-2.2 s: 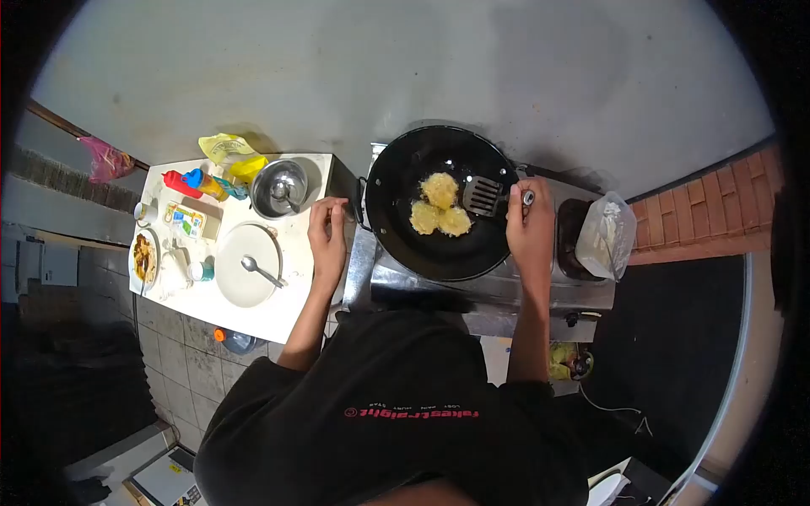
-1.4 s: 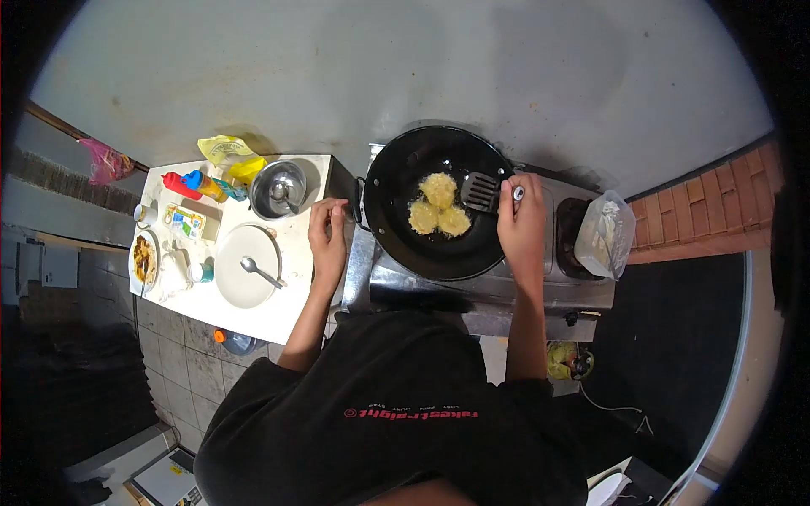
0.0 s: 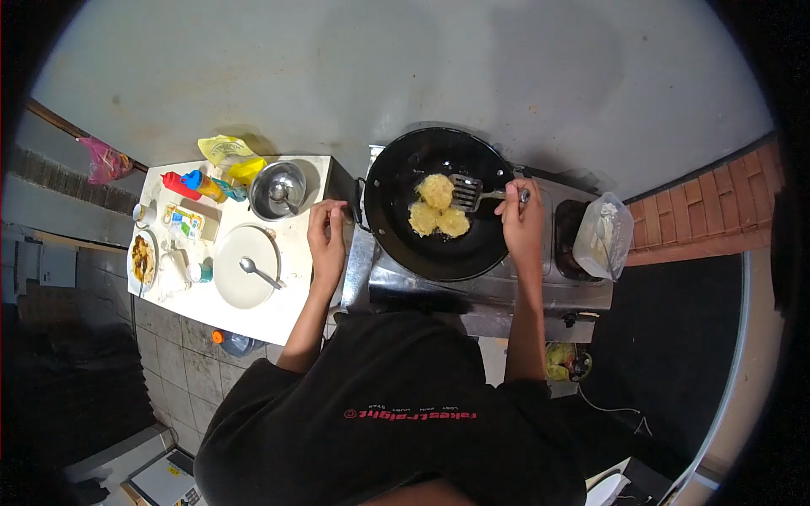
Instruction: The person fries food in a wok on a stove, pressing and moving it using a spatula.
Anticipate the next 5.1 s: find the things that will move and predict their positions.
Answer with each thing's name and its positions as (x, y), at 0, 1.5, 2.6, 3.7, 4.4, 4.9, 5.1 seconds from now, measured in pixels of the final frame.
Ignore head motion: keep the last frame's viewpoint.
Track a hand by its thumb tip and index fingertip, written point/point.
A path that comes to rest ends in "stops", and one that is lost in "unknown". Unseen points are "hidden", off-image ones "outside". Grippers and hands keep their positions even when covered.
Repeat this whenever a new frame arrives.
slotted metal spatula: (481, 195) (474, 188) (499, 187) (485, 190) (484, 189) (488, 194) (480, 194)

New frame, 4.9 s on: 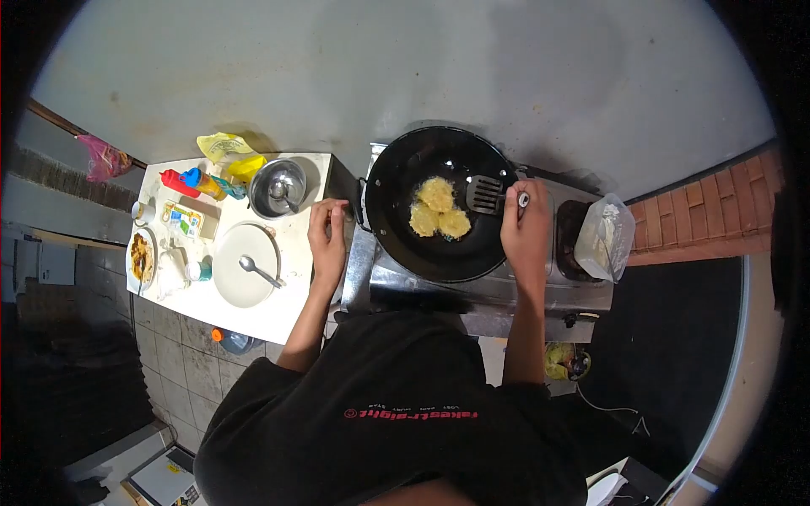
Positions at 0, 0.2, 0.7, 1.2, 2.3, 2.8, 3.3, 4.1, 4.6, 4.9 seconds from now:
right hand: (514, 190)/(517, 189) (513, 193)/(514, 191) (513, 193)/(516, 192) (513, 193)/(517, 192) (513, 193)/(514, 193) (511, 192)/(513, 192) (512, 190)/(515, 189) (511, 194)/(513, 194) (515, 194)/(517, 192) (527, 206)/(523, 203)

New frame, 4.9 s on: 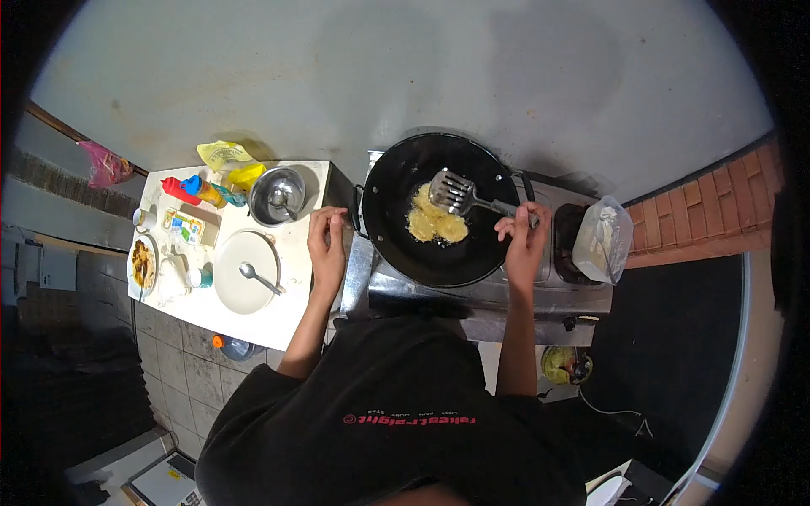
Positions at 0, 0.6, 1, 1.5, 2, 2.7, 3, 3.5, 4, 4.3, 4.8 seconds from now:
slotted metal spatula: (476, 201) (498, 200) (484, 190) (485, 194) (488, 201) (483, 198) (484, 202) (485, 201) (482, 201) (494, 198) (500, 223)
left hand: (338, 216)/(345, 213) (342, 216)/(349, 213) (337, 216)/(344, 214) (338, 215)/(346, 213) (338, 217)/(346, 214) (339, 216)/(346, 213) (338, 217)/(346, 215) (339, 217)/(346, 214) (339, 218)/(347, 215) (337, 219)/(345, 217) (330, 236)/(332, 255)
right hand: (522, 209)/(518, 207) (513, 204)/(514, 205) (509, 195)/(508, 196) (509, 194)/(509, 196) (509, 198)/(509, 198) (511, 198)/(508, 200) (507, 198)/(507, 199) (507, 199)/(507, 198) (505, 199)/(507, 199) (519, 208)/(515, 205) (524, 241)/(520, 243)

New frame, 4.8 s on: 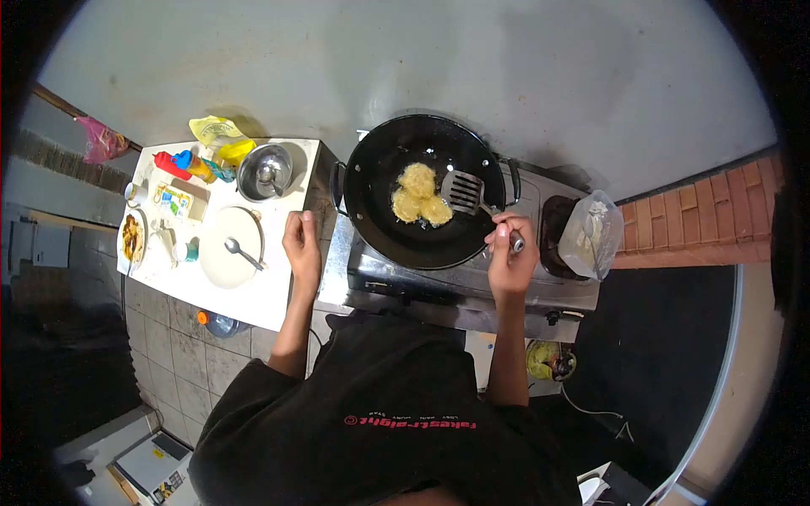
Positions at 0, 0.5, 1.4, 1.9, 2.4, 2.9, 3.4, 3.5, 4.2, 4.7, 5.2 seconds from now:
slotted metal spatula: (480, 205) (508, 217) (488, 229) (482, 215) (478, 205) (471, 205) (477, 204) (476, 201) (474, 175) (456, 186) (466, 171)
left hand: (309, 211)/(309, 230) (296, 244)/(298, 260) (319, 271)/(330, 266) (363, 264)/(350, 240) (362, 255)/(343, 227) (338, 189)/(331, 187) (337, 228)/(322, 214) (329, 242)/(320, 230) (300, 247)/(299, 266) (286, 257)/(274, 275) (300, 254)/(311, 277)
right hand: (503, 224)/(500, 226) (533, 246)/(526, 252) (508, 267)/(500, 271) (488, 234)/(494, 245) (478, 227)/(487, 231) (472, 222)/(483, 225) (486, 218)/(491, 225) (487, 217)/(491, 225) (486, 189)/(488, 195) (470, 175)/(478, 181) (486, 161)/(490, 171)

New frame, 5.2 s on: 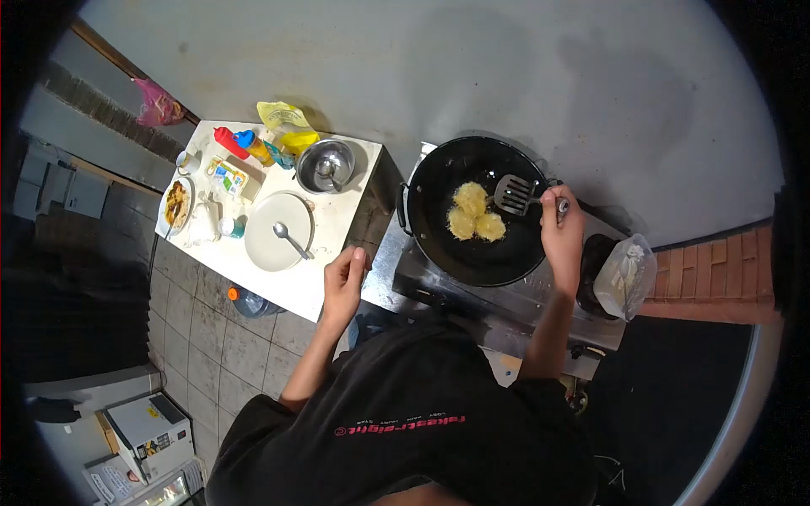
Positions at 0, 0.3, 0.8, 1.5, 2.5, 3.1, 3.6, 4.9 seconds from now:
left hand: (362, 248)/(367, 272) (378, 261)/(385, 283) (385, 263)/(391, 283) (394, 251)/(399, 274) (434, 332)/(429, 331) (425, 352)/(427, 348) (440, 332)/(443, 329) (407, 233)/(397, 209)
right hand: (546, 192)/(548, 201) (540, 193)/(543, 201) (538, 195)/(542, 201) (538, 194)/(542, 201) (533, 195)/(538, 202) (535, 205)/(537, 211) (530, 208)/(535, 215) (544, 196)/(544, 204)

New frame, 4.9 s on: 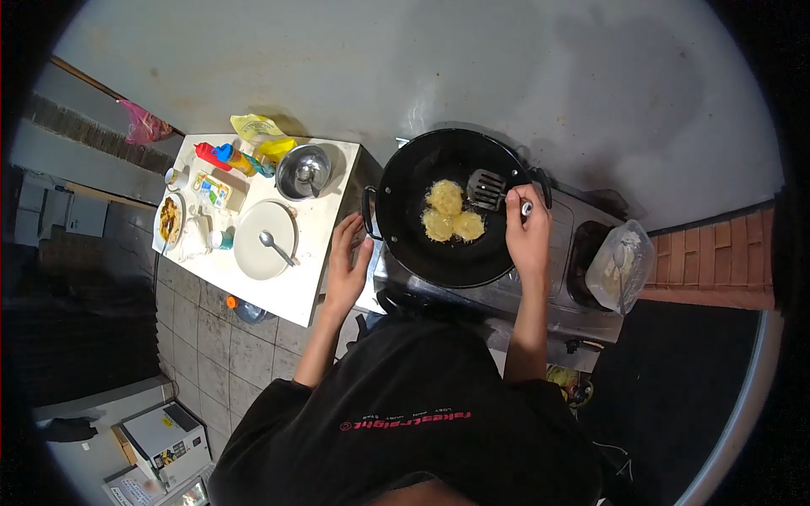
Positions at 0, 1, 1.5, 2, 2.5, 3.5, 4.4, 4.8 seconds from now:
left hand: (371, 240)/(361, 216) (380, 252)/(367, 221) (381, 253)/(365, 220) (379, 246)/(367, 217) (384, 246)/(373, 219) (371, 255)/(366, 230) (372, 256)/(373, 238) (371, 260)/(372, 241)

